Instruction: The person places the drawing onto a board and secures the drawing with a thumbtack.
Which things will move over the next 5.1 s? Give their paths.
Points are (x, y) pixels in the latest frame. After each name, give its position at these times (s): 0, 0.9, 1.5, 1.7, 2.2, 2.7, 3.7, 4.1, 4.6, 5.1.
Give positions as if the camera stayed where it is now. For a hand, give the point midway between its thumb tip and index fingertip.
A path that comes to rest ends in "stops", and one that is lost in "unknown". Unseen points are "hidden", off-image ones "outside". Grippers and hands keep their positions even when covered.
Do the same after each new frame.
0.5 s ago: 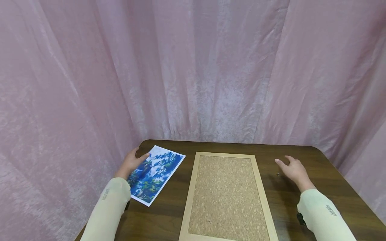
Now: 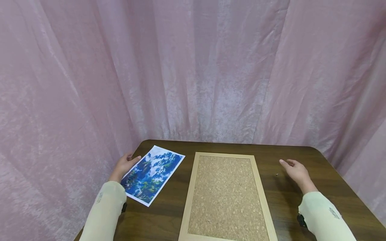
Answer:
blue landscape drawing: (151, 174) (151, 174) (151, 174) (151, 175) (151, 175) (152, 174) (153, 175) (153, 175) (154, 174) (154, 166)
left hand: (134, 155) (128, 162) (129, 165) (130, 167) (130, 171) (130, 174) (132, 173) (131, 173) (130, 170) (133, 165)
right hand: (283, 159) (282, 164) (281, 165) (280, 167) (281, 169) (279, 171) (276, 174) stops

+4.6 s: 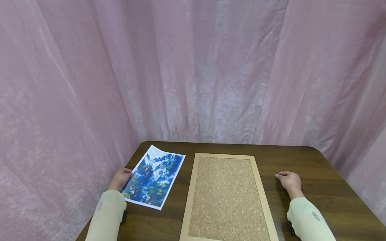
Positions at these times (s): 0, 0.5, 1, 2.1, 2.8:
blue landscape drawing: (154, 177) (154, 168) (159, 159) (161, 159) (163, 161)
left hand: (130, 173) (132, 168) (137, 161) stops
right hand: (276, 173) (276, 174) (276, 174) (236, 169) (219, 155)

